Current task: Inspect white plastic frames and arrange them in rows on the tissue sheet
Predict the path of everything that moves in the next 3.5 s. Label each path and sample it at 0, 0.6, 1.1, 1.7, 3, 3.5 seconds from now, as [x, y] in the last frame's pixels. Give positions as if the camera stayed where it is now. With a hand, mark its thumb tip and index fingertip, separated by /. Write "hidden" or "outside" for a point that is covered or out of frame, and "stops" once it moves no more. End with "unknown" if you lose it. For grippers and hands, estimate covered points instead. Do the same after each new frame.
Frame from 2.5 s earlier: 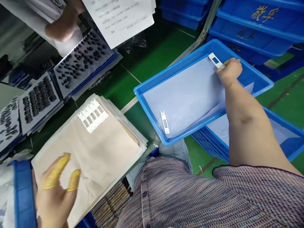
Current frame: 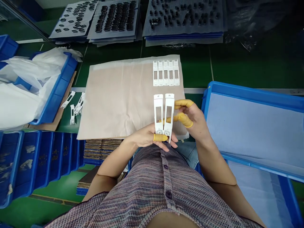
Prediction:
white plastic frame: [169, 117] [174, 121] [174, 119] [167, 132] [150, 90] [149, 73]
white plastic frame: [159, 115] [162, 119] [161, 118] [155, 130] [139, 93] [147, 75]
left hand: [171, 139]/[175, 139] [171, 143]/[182, 139] [169, 142]/[180, 135] [153, 123]/[160, 123] [137, 105]/[138, 98] [142, 84]/[144, 81]
right hand: [175, 113]/[175, 111] [169, 115]/[168, 118] [183, 104]/[172, 118] [158, 130]/[154, 126] [152, 105]/[152, 99] [150, 85]/[151, 80]

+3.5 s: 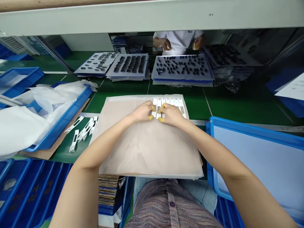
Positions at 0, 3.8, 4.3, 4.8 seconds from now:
stack of tissue and cardboard sheets: [145, 135] [148, 129] [147, 139] [146, 139]
right hand: [159, 118]/[159, 114] [191, 131]/[188, 125] [192, 143]/[191, 133] [187, 148]/[189, 135]

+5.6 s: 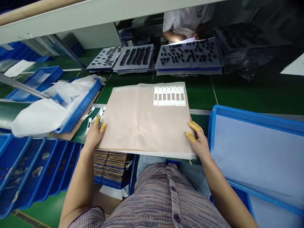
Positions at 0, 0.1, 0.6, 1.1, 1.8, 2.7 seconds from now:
stack of tissue and cardboard sheets: [146, 119] [147, 118] [150, 117] [239, 156] stops
blue tray with tissue liner: [259, 152] [259, 152] [259, 152] [272, 160] outside outside
left hand: [104, 125]/[99, 117] [105, 124]/[98, 116] [109, 130]/[106, 122] [168, 169]/[179, 167] [186, 185]/[189, 187] [184, 181]/[185, 181]
right hand: [187, 132]/[188, 124] [189, 132]/[190, 124] [225, 146]/[229, 139] [299, 205]/[284, 205] outside outside

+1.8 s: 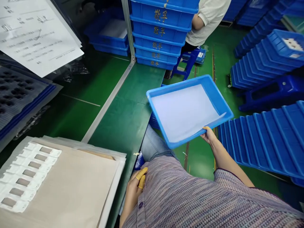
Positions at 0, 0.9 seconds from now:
right hand: [201, 123]/[199, 124] [179, 114]/[177, 116]

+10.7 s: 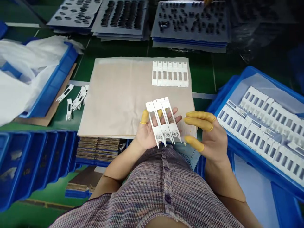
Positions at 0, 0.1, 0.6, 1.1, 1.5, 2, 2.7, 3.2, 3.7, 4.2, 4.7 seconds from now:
bunch of three white plastic frames: [163, 122] [160, 122] [160, 119] [159, 118] [168, 123] [168, 123] [178, 133] [182, 131] [196, 158] [208, 162] [173, 117]
left hand: [149, 108]/[170, 109] [150, 110]/[168, 110] [145, 102]/[170, 107] [163, 118]/[168, 108] [181, 128]/[177, 122] [179, 126]/[176, 117] [187, 139]/[186, 137] [179, 119]/[193, 128] unknown
right hand: [179, 136]/[181, 120] [176, 144]/[179, 124] [168, 141]/[168, 132] [188, 124]/[187, 113] [164, 111]/[169, 107] [181, 100]/[179, 112] [176, 120]/[177, 121] [182, 115]/[182, 114] [210, 114]/[191, 120] [224, 128]/[201, 126] [185, 123]/[184, 101]

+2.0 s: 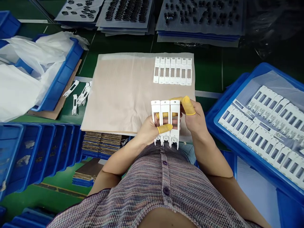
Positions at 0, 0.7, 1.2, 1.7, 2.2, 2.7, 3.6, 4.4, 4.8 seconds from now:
bunch of three white plastic frames: [166, 122] [176, 132] [179, 131] [190, 160] [202, 164] [171, 116] [171, 111] [169, 108] [182, 113]
left hand: [176, 126]/[175, 116] [184, 139]/[184, 137] [176, 119]/[192, 128] unknown
right hand: [179, 100]/[178, 112] [172, 120]/[175, 121] [178, 115]/[180, 114] [206, 116]/[189, 121] [220, 132]/[199, 127] [184, 123]/[184, 100] [181, 130]/[177, 115] [173, 124]/[175, 116] [186, 129]/[190, 123]

